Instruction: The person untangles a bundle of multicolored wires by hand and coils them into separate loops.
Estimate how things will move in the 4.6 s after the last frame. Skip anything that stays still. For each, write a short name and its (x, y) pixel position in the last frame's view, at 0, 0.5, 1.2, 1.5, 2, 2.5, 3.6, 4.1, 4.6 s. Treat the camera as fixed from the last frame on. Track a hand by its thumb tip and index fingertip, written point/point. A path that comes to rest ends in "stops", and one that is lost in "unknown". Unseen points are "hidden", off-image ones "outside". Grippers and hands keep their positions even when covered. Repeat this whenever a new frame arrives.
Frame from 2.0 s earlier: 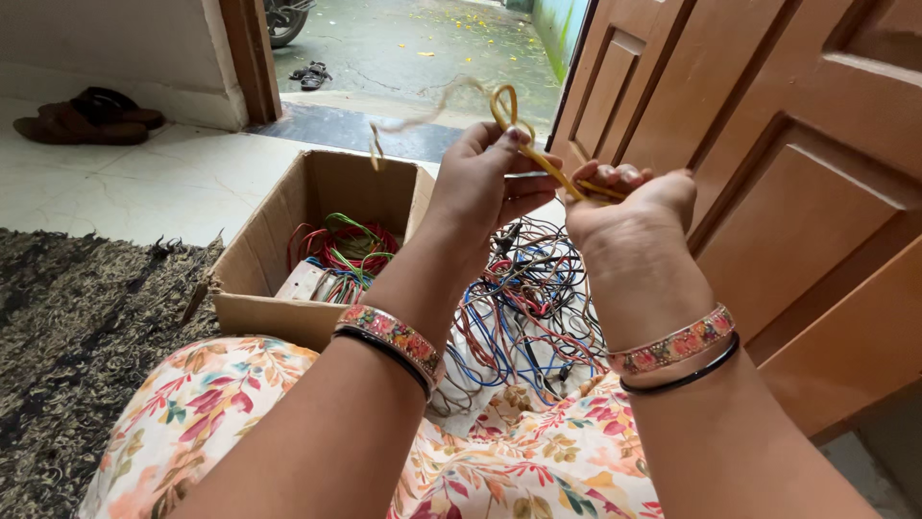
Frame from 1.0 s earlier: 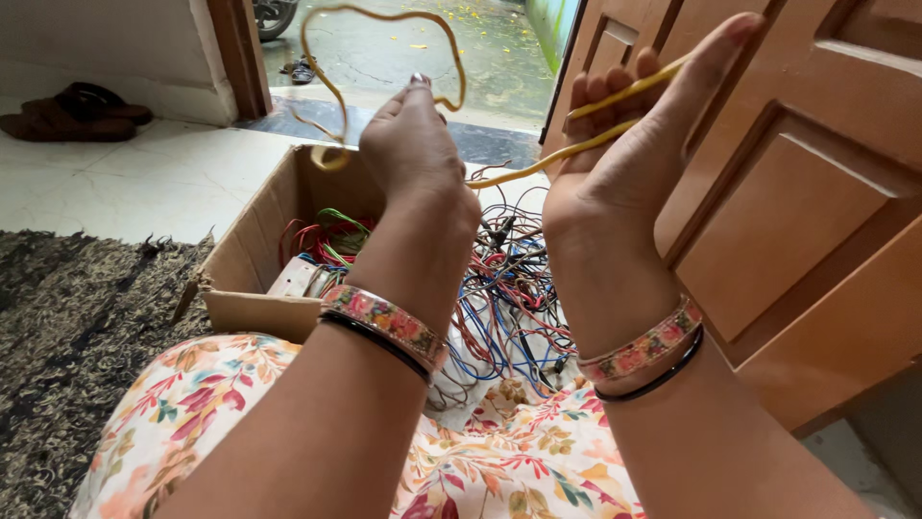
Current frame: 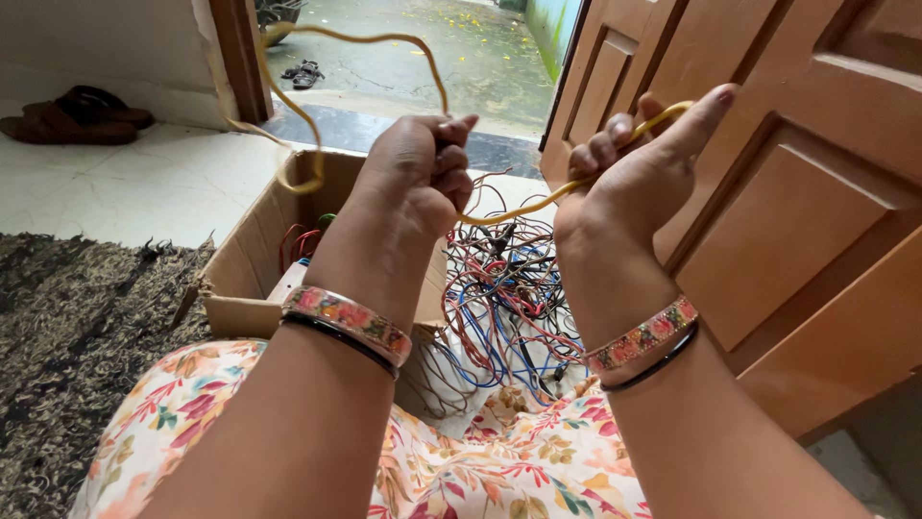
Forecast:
yellow wire: (444, 112) (319, 76) (392, 74) (391, 75) (463, 79) (472, 67) (420, 185) (451, 80) (462, 77)
left hand: (452, 126)/(470, 115) (327, 78)/(362, 81) (406, 78)/(429, 98) (402, 88)/(427, 106) (451, 100)/(464, 130) (458, 86)/(475, 116) (396, 37)/(409, 56) (436, 89)/(447, 117) (445, 70)/(417, 39)
right hand: (738, 92)/(645, 111) (568, 127)/(549, 162) (602, 151)/(562, 154) (578, 145)/(561, 163) (482, 183)/(497, 224) (460, 195)/(470, 228) (394, 242)/(423, 246) (391, 254)/(407, 274) (452, 213)/(476, 241)

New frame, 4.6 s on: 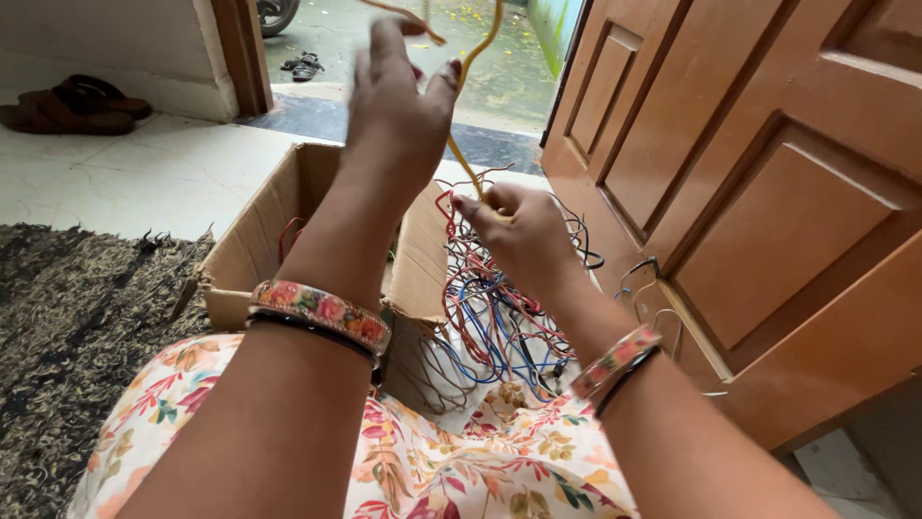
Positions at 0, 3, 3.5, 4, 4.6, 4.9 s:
yellow wire: (467, 65) (488, 252) (595, 194) (606, 59) (630, 153) (617, 162)
right hand: (455, 205)/(479, 234) (763, 13)/(743, 77) (818, 61)/(757, 81) (810, 74)/(659, 71) (759, 72)/(640, 75) (722, 115)/(659, 123)

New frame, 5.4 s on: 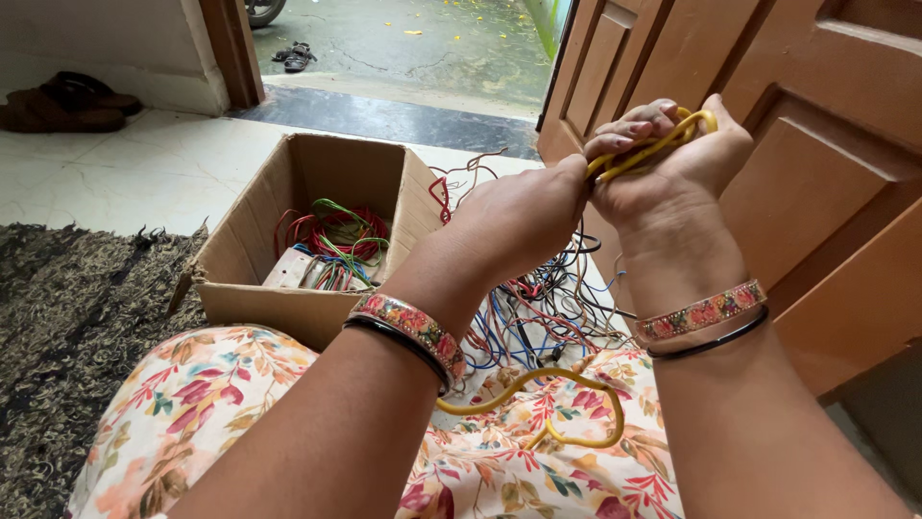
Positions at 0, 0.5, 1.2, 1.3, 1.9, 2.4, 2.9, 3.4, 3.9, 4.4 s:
yellow wire: (627, 159) (611, 184) (616, 141) (604, 148) (331, 205) (334, 190) (637, 139) (576, 163) (599, 111) (655, 96)
left hand: (568, 191)/(570, 189) (587, 211)/(589, 209) (554, 112)/(565, 157) (545, 99)/(539, 159) (628, 104)/(567, 186) (622, 171)/(569, 183) (604, 169)/(556, 184) (554, 131)/(528, 122) (557, 53)/(543, 95) (562, 21)/(596, 2)
right hand: (717, 94)/(680, 117) (739, 32)/(670, 110) outside/(824, 77) outside/(765, 74) (575, 97)/(567, 127) (569, 118)/(574, 174) (676, 96)/(633, 153) (603, 119)/(591, 180) (644, 70)/(644, 152) (730, 44)/(688, 146)

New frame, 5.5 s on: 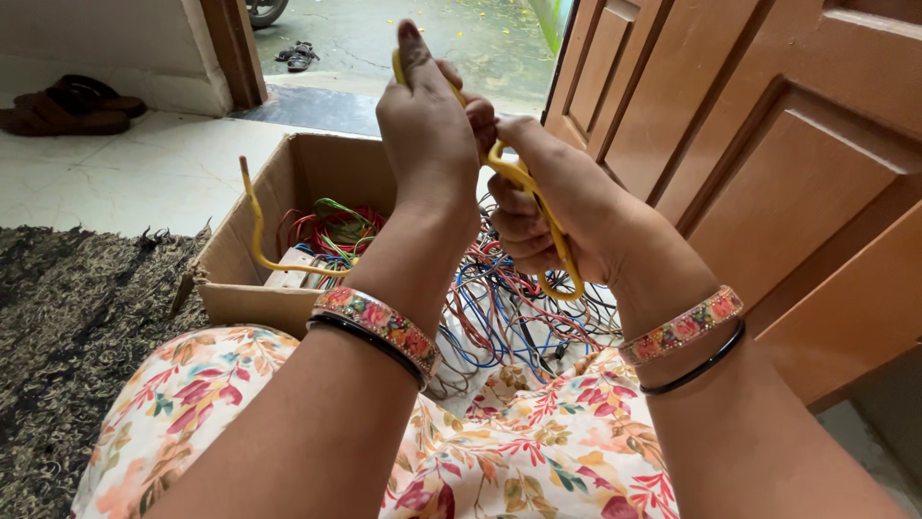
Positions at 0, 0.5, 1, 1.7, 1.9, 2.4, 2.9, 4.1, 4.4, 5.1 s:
yellow wire: (516, 173) (519, 139) (535, 128) (492, 135) (441, 117) (510, 82) (529, 29) (463, 144) (509, 185) (563, 174)
left hand: (419, 45)/(456, 75) (404, 12)/(442, 52) (513, 19)/(560, 67) outside/(493, 41) outside/(439, 42) outside/(511, 1) (592, 37)/(590, 49) (478, 54)/(481, 72) (550, 143)/(537, 160) (590, 203)/(542, 217)
right hand: (500, 126)/(548, 195) (565, 54)/(510, 130) (599, 43)/(525, 103) (517, 50)/(441, 94) (478, 70)/(423, 74) (574, 33)/(493, 114) (617, 46)/(542, 108) (599, 111)/(590, 118) (604, 89)/(601, 103) (595, 100)/(582, 108)

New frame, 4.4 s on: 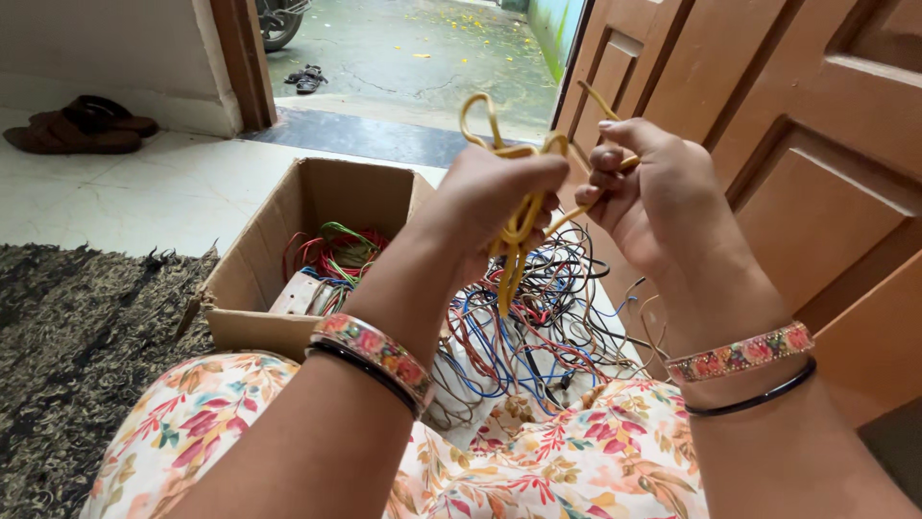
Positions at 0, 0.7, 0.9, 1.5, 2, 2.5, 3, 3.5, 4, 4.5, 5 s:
yellow wire: (521, 213) (575, 203) (537, 206) (518, 231) (538, 243) (567, 198) (524, 158) (500, 179) (491, 123) (445, 147) (466, 158)
left hand: (564, 175)/(550, 190) (602, 234)/(554, 245) (554, 231)/(515, 241) (593, 195)/(583, 215) (622, 232)/(593, 241) (596, 259)/(544, 236) (565, 151)/(531, 187) (530, 115)/(517, 112) (527, 119)/(465, 51) (462, 65)/(465, 20) (494, 96)/(511, 36)
right hand: (616, 123)/(613, 136) (608, 133)/(594, 140) (614, 147)/(595, 148) (665, 138)/(668, 80) (680, 126)/(656, 177) (610, 135)/(589, 193) (578, 124)/(534, 146) (560, 114)/(531, 135) (566, 110)/(536, 138) (530, 116)/(496, 146) (529, 130)/(511, 172)

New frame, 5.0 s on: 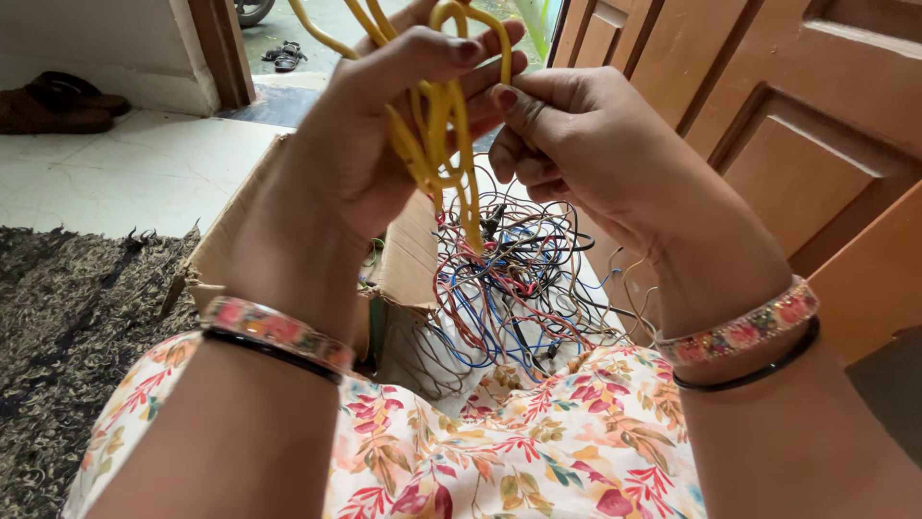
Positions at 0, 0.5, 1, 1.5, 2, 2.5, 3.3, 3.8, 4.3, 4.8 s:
yellow wire: (435, 123) (441, 89) (550, 77) (595, 132) (611, 150) (583, 154) (581, 128) (583, 140) (600, 134) (602, 133)
left hand: (457, 52)/outside (463, 32)/(461, 40) (585, 145)/(557, 91) (590, 199)/(547, 120) (607, 195)/(567, 166) (542, 187)/(536, 157) (569, 181)/(541, 149) (592, 213)/(584, 174) (572, 209)/(549, 172) (561, 206)/(540, 183)
right hand: (498, 91)/(483, 137) (509, 109)/(482, 105) (477, 96)/(506, 36) (602, 50)/(618, 16) (644, 54)/(656, 66) (591, 73)/(615, 65) (609, 10)/outside outside/(661, 3) (734, 0)/(648, 36) (746, 0)/(656, 81)

